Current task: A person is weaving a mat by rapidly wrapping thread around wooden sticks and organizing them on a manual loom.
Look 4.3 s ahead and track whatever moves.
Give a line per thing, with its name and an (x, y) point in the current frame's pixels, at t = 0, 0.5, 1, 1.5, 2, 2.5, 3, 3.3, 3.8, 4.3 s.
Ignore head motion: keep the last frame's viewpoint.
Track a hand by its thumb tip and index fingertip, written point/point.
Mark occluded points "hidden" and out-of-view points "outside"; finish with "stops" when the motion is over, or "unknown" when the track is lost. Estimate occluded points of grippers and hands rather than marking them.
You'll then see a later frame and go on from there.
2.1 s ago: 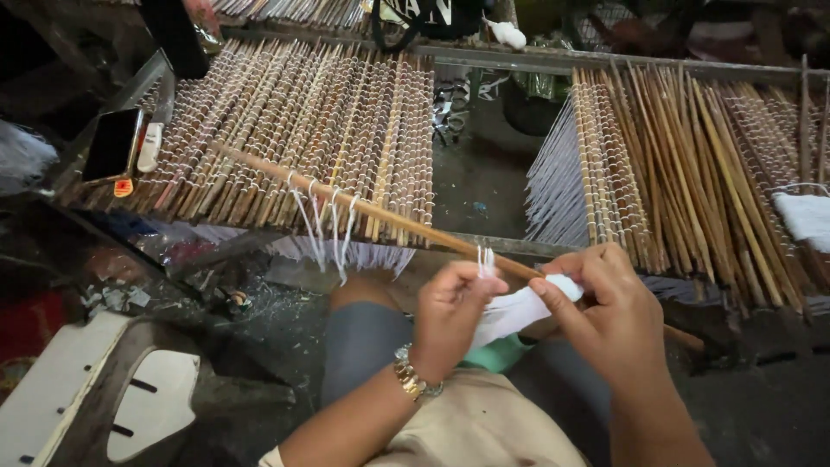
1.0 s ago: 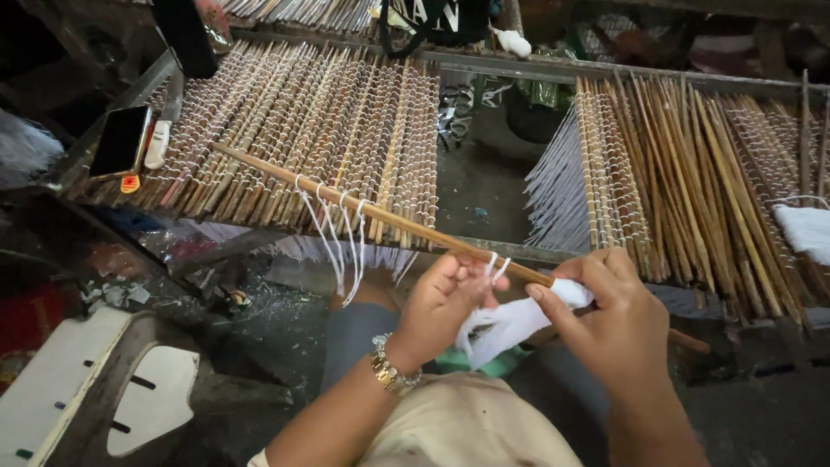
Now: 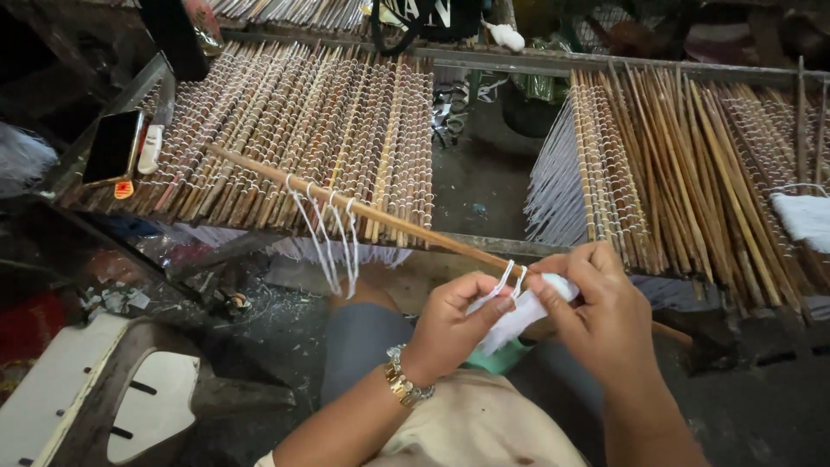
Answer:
brown wooden stick with hanging white threads: (450, 243) (464, 254) (444, 245) (411, 229) (433, 221) (456, 191) (414, 236) (404, 237) (418, 235) (409, 227)
bundle of white threads: (524, 309) (517, 311) (513, 324) (492, 316) (534, 301) (564, 298) (513, 315) (526, 318) (531, 311) (543, 317)
left hand: (508, 300)/(511, 300) (464, 280)/(474, 282) (439, 260)/(463, 279) (404, 234)/(414, 258) (384, 231)/(398, 256) (445, 303)/(440, 310) (399, 239)/(437, 227) (444, 259)/(458, 231) (509, 297)/(511, 290) (513, 298)/(504, 290)
right hand: (530, 287)/(545, 276) (539, 291)/(540, 270) (542, 288)/(520, 261) (522, 285)/(504, 252) (564, 260)/(564, 237) (594, 238)/(595, 213) (558, 287)/(550, 261) (569, 284)/(557, 254) (580, 292)/(548, 263) (544, 281)/(559, 283)

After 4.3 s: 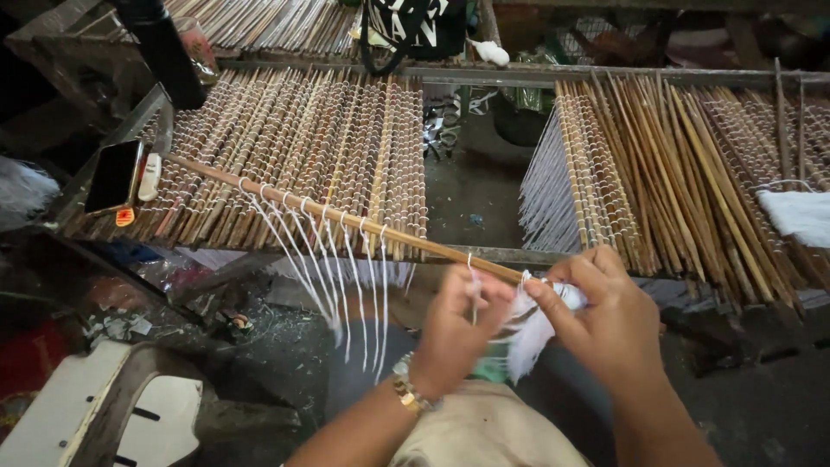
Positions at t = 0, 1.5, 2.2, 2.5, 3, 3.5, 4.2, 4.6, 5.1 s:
brown wooden stick with hanging white threads: (405, 239) (397, 227) (392, 227) (392, 232) (396, 237) (380, 224) (414, 183) (401, 203) (327, 237)
bundle of white threads: (538, 320) (528, 318) (533, 324) (531, 325) (531, 323) (517, 323) (555, 297) (546, 289) (508, 333)
left hand: (508, 303)/(498, 296) (512, 291)/(514, 287) (464, 277)/(486, 274) (480, 291)/(483, 288) (428, 260)/(435, 263) (439, 261)/(445, 285) (390, 287)/(404, 315) (488, 305)/(496, 299) (488, 284)/(496, 269)
right hand: (537, 285)/(552, 287) (534, 280)/(548, 280) (581, 287)/(572, 280) (578, 289)/(569, 281) (549, 289)/(557, 283) (525, 288)/(531, 280) (577, 235)/(586, 223) (575, 266)/(556, 233) (556, 295)/(546, 280)

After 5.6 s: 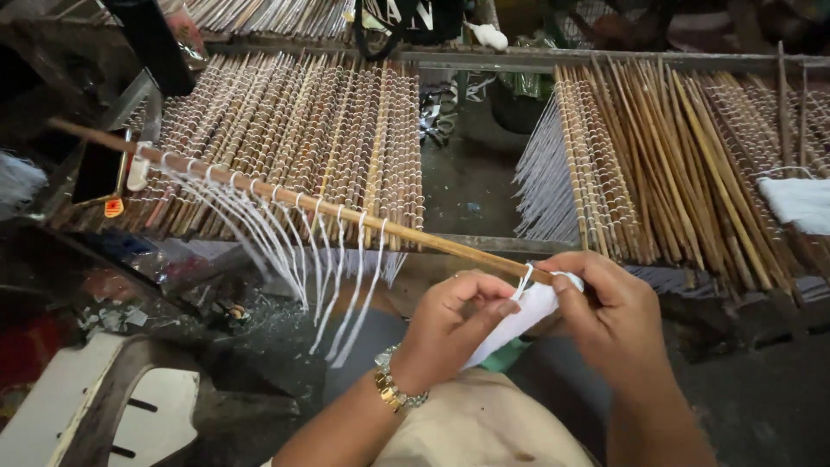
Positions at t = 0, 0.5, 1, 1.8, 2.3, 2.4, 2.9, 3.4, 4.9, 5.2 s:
brown wooden stick with hanging white threads: (337, 210) (328, 203) (326, 197) (344, 217) (318, 193) (320, 196) (341, 194) (328, 187) (287, 197) (292, 227)
bundle of white threads: (519, 318) (509, 321) (505, 316) (509, 325) (497, 320) (497, 320) (504, 303) (501, 290) (502, 301) (491, 320)
left hand: (511, 305)/(515, 299) (505, 287)/(508, 295) (500, 293)/(515, 287) (469, 279)/(479, 275) (433, 255)/(440, 284) (413, 245)/(420, 270) (389, 248)/(401, 282) (449, 325)/(451, 339) (490, 287)/(486, 273) (462, 275)/(476, 266)
right hand: (556, 280)/(542, 276) (541, 286)/(540, 279) (543, 285)/(537, 274) (556, 287)/(536, 269) (531, 284)/(530, 277) (531, 283)/(531, 277) (547, 258)/(549, 253) (547, 255)/(539, 236) (519, 276)/(513, 263) (501, 293)/(509, 287)

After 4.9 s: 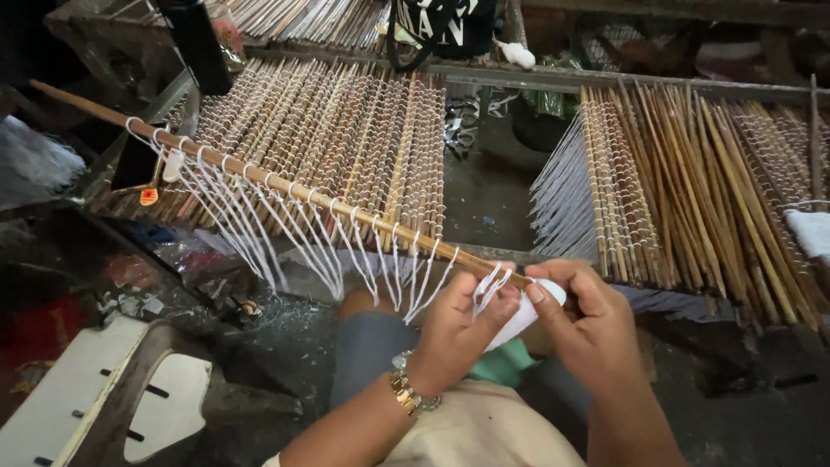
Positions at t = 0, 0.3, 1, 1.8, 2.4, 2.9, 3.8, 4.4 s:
brown wooden stick with hanging white threads: (318, 198) (327, 226) (297, 263) (341, 217) (300, 201) (312, 190) (332, 175) (397, 135)
bundle of white threads: (521, 313) (505, 331) (644, 275) (746, 233) stops
left hand: (508, 299)/(504, 286) (481, 285)/(495, 278) (366, 272)/(382, 269) (501, 283)/(515, 279) (476, 274)/(489, 281) (527, 297)/(517, 299) (515, 283)/(515, 272) (499, 266)/(503, 298)
right hand: (538, 291)/(532, 277) (520, 306)/(528, 301) unknown

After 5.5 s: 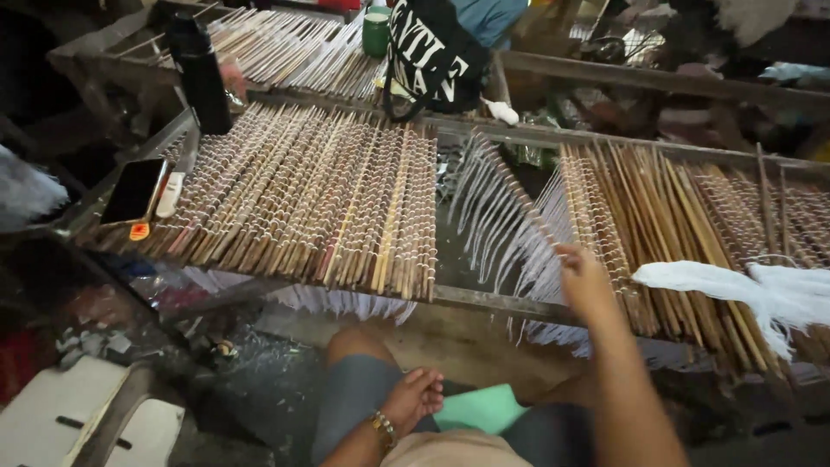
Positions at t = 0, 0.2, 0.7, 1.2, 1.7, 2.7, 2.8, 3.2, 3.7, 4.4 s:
brown wooden stick with hanging white threads: (519, 195) (487, 203) (440, 209) stops
bundle of white threads: (713, 282) (713, 282) (713, 282) (713, 282) (797, 291) (501, 385) (498, 385) (489, 371) (478, 355) (460, 360)
left hand: (436, 369)/(440, 379) (436, 369)/(440, 379) (436, 367)/(438, 374) (425, 367)/(431, 373) (444, 382)/(449, 384) (512, 368)/(515, 375) (505, 364)/(515, 365) (490, 351)/(497, 340) (478, 334)/(485, 323) (460, 335)/(465, 323)
right hand: (571, 271)/(556, 253) (523, 272)/(510, 252) (439, 274)/(440, 256) (593, 260)/(591, 242) (808, 281)/(814, 261) (655, 259)/(671, 261) (678, 264)/(699, 264) (683, 272)/(701, 282) (677, 268)/(695, 264) (718, 293)/(746, 294)

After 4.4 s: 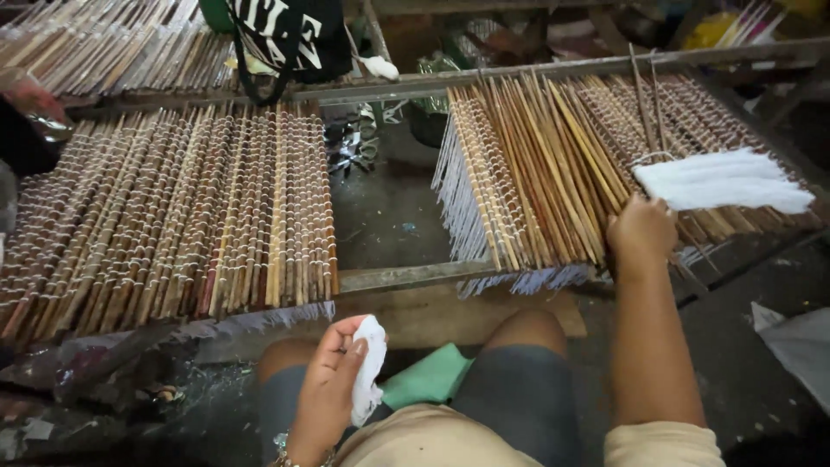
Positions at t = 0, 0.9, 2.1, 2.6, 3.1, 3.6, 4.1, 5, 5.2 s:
bundle of white threads: (367, 368) (302, 327) (226, 327) (238, 323) (252, 331) (443, 349) (423, 353) (426, 340) (411, 354)
pale yellow wooden stick: (599, 162) (491, 156) (458, 258) (441, 276) (408, 310) (388, 329) (453, 330) (340, 334) (361, 318)
left hand: (362, 342)/(369, 324) (268, 298)/(270, 279) (184, 327)/(175, 298) (196, 326)/(198, 307) (207, 311)/(201, 291) (263, 334)/(286, 316) (327, 335)/(345, 326) (408, 350)/(412, 340) (341, 331)/(358, 329)
right hand: (611, 214)/(636, 208) (585, 253)/(573, 239) (580, 287)/(575, 280) unknown

